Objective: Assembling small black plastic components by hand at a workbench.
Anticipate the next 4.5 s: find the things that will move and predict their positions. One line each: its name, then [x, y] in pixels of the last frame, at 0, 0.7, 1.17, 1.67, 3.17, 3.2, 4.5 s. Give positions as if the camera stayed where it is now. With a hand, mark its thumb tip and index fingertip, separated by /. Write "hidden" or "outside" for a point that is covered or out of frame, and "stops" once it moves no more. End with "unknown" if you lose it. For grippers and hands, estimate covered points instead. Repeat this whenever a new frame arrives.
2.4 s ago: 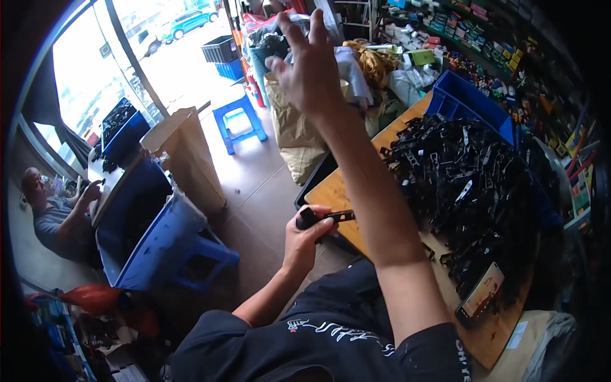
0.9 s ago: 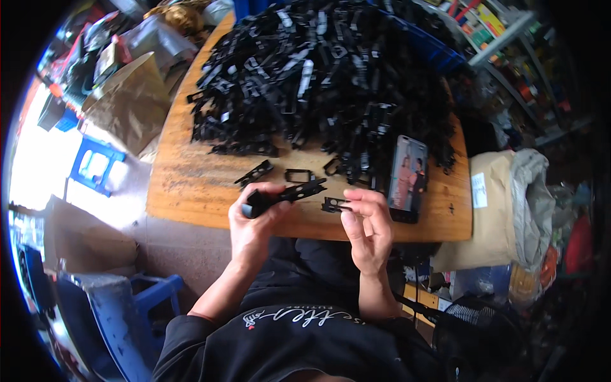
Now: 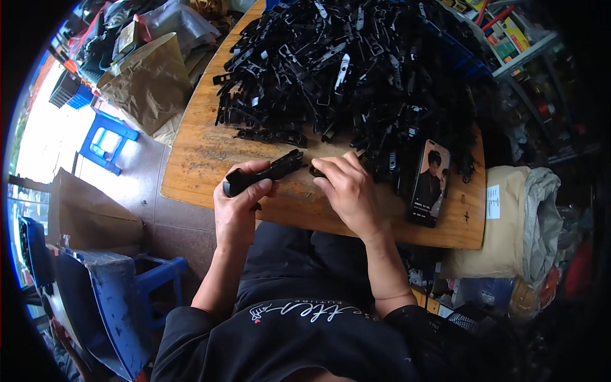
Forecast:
assembled black plastic clip: [234, 183] [278, 208] [248, 193] hidden hidden hidden hidden
long black plastic clip lever: [284, 165] [311, 199] [283, 191] hidden hidden hidden hidden
black rectangular plastic clip frame: [318, 171] [331, 209] [308, 194] hidden hidden hidden hidden
long black plastic clip lever: [281, 162] [281, 162] [281, 162] [276, 167] [344, 182] [343, 182] [316, 172]
small black slotted clip insert: hidden hidden hidden hidden [383, 196] [374, 196] [327, 171]
left hand: [268, 185]/[265, 167] [313, 211]/[310, 189] [282, 194]/[273, 170] outside [326, 188]/[331, 168] [325, 189]/[331, 169] [302, 181]/[306, 161]
right hand: [323, 179]/[320, 156] [329, 224]/[338, 202] [308, 201]/[305, 184] [280, 183]/[273, 166] [392, 203]/[399, 194] [384, 201]/[390, 192] [368, 183]/[371, 176]

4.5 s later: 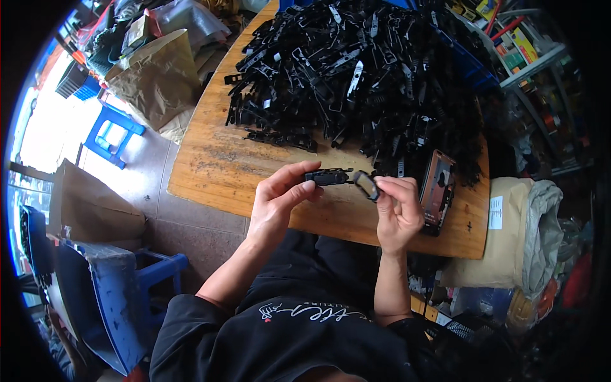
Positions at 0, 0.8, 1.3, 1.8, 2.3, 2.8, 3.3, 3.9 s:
long black plastic clip lever: [327, 177] [346, 196] [319, 202] [243, 179] [283, 183] [292, 195] [295, 192] [290, 188]
black rectangular plastic clip frame: [366, 185] [349, 207] [336, 208] hidden hidden hidden hidden hidden
long black plastic clip lever: hidden hidden hidden [303, 153] [315, 176] [331, 186] [335, 178] [337, 187]
small black slotted clip insert: hidden hidden hidden hidden hidden hidden [472, 202] [362, 205]
left hand: [312, 185]/[316, 165] [330, 206]/[334, 183] [313, 203]/[313, 181] [245, 164]/[252, 152] [305, 187]/[302, 175] [314, 194]/[317, 185] [317, 189]/[320, 179] [319, 198]/[321, 180]
right hand: [377, 190]/[381, 184] [358, 209]/[362, 204] [337, 218]/[329, 198] [314, 154]/[317, 148] [440, 183]/[443, 176] [462, 185]/[465, 188] [472, 204]/[473, 209] [370, 208]/[374, 198]

